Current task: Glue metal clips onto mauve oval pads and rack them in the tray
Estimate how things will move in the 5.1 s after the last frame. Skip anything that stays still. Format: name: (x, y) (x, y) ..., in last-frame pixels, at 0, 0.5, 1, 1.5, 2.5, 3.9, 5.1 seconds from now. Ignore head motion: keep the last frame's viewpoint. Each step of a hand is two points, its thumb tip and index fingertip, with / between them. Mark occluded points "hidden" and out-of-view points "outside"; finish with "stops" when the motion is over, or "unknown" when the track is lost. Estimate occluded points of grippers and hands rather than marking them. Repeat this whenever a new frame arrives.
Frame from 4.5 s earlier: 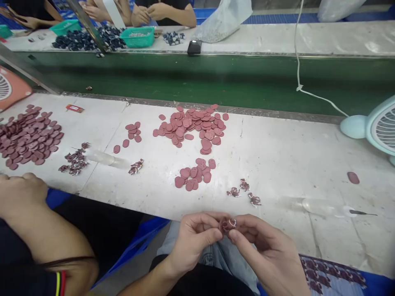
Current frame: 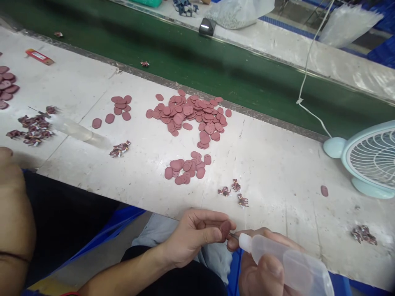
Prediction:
clear glue bottle: (287, 265) (295, 270) (298, 231) (299, 214) stops
mauve oval pad: (225, 229) (224, 231) (225, 230) (213, 215) (224, 235) (334, 294) (283, 284)
metal clip: (243, 201) (243, 201) (243, 201) (243, 201) (243, 245) outside (283, 285)
left hand: (224, 233)/(231, 221) (221, 233)/(228, 219) (223, 232)/(228, 218) (211, 220)/(213, 207) (225, 244)/(229, 226) (174, 189)/(176, 176) unknown
right hand: (250, 264)/(238, 234) (282, 261)/(275, 237) unknown

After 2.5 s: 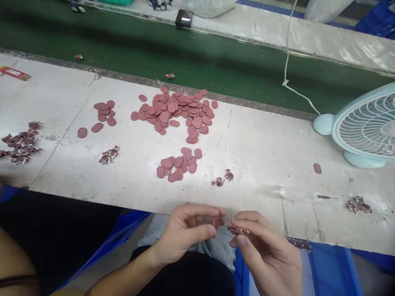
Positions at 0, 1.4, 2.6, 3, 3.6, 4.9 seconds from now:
clear glue bottle: (296, 195) (296, 195) (296, 195) (296, 195) (296, 195) (292, 251)
mauve oval pad: (217, 223) (331, 263) (289, 263) (289, 256) hidden hidden
metal clip: (238, 230) (348, 278) (295, 266) (294, 258) hidden hidden
mauve oval pad: hidden hidden hidden hidden (175, 201) (227, 225)
left hand: (217, 232)/(221, 214) (166, 187)/(167, 174) unknown
right hand: (234, 235)/(231, 224) (345, 271)/(346, 269) (286, 258)/(290, 259) (286, 251)/(289, 253) (319, 251)/(315, 254) (273, 237)/(274, 224)

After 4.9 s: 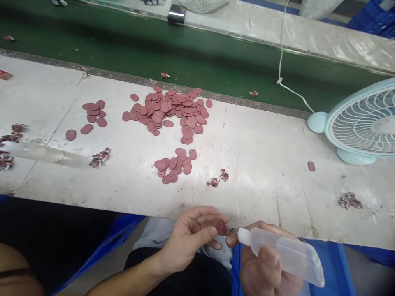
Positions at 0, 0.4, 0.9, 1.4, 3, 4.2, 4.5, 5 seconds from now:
clear glue bottle: (284, 253) (278, 249) (279, 251) (287, 236) (252, 155) stops
mauve oval pad: (221, 227) (219, 228) (219, 228) (218, 229) (175, 159) (228, 215) (228, 218) (223, 217)
metal clip: (165, 76) (165, 76) (165, 76) (165, 76) (223, 71) (252, 218) (241, 216) (237, 215)
left hand: (217, 230)/(219, 217) (218, 231)/(223, 220) (217, 233)/(222, 221) (216, 232)/(220, 219) (169, 155)/(174, 154) (223, 221)/(223, 206) (223, 226)/(223, 212) (219, 224)/(219, 222)
right hand: (266, 240)/(267, 226) (255, 238)/(260, 224) (259, 242)/(259, 227) (283, 235)/(266, 220) (221, 70)/(225, 72) (244, 232)/(243, 210) (236, 227)/(230, 214) (230, 225)/(229, 215)

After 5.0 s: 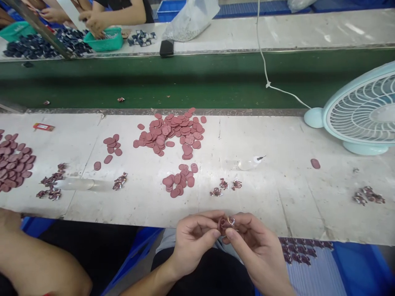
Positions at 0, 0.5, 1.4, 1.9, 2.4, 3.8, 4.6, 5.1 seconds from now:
clear glue bottle: (248, 164) (248, 164) (248, 164) (248, 164) (248, 164) (278, 198) (267, 240) (265, 241)
mauve oval pad: (222, 225) (222, 225) (357, 281) (322, 267) hidden hidden hidden hidden
metal clip: (230, 223) (232, 223) (362, 285) (326, 271) hidden hidden hidden hidden
mauve oval pad: hidden hidden hidden hidden (185, 196) (201, 202) (217, 224) (217, 224)
right hand: (228, 232)/(227, 223) (226, 233)/(228, 226) (364, 276)/(359, 275) (322, 264)/(323, 262) (342, 238)/(323, 235) (287, 202)/(266, 189) (254, 232)/(250, 220) (254, 229)/(246, 221)

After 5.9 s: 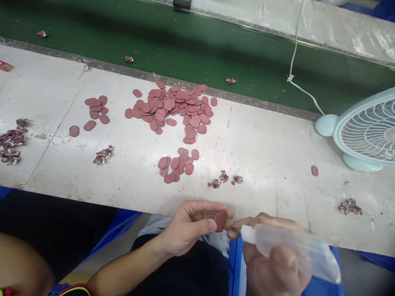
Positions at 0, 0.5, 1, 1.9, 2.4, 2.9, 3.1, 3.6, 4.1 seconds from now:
clear glue bottle: (293, 249) (294, 192) stops
mauve oval pad: (220, 220) (208, 205) (198, 203) (173, 207) (144, 211) (212, 227) (223, 233) (226, 231) (229, 240)
metal clip: (231, 81) (231, 81) (251, 74) (241, 136) (237, 165) stops
metal clip: (129, 59) (129, 59) (129, 59) (129, 59) (166, 44) (231, 231) (233, 233) (236, 233) (240, 241)
left hand: (217, 224)/(224, 206) (205, 209)/(210, 197) (195, 205)/(202, 193) unknown
right hand: (288, 240)/(271, 220) (333, 211)/(320, 199) (246, 77)/(251, 73) (185, 77)/(189, 78) (169, 59)/(173, 61) (229, 235)/(225, 226) (229, 240)/(225, 229) (231, 241)/(232, 238) (235, 247)/(237, 244)

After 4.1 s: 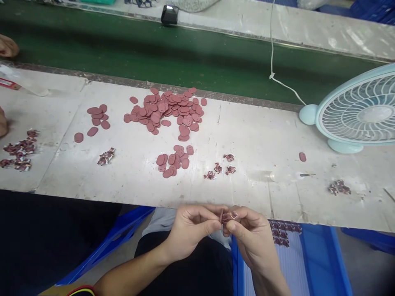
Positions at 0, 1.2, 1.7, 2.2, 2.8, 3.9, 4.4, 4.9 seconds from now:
clear glue bottle: (284, 175) (284, 175) (284, 175) (284, 175) (291, 201) (271, 229) hidden hidden
mauve oval pad: (222, 218) (316, 248) (299, 242) hidden hidden hidden hidden hidden
metal clip: (231, 216) (324, 251) (306, 245) hidden hidden hidden hidden hidden
mauve oval pad: hidden (164, 161) hidden hidden (220, 212) (226, 212) stops
left hand: (221, 225)/(222, 225) (164, 169)/(167, 161) unknown
right hand: (227, 224)/(230, 221) (324, 249)/(321, 251) (305, 237)/(303, 236) (342, 237)/(320, 231) (312, 194)/(284, 188) (254, 224)/(252, 210) unknown

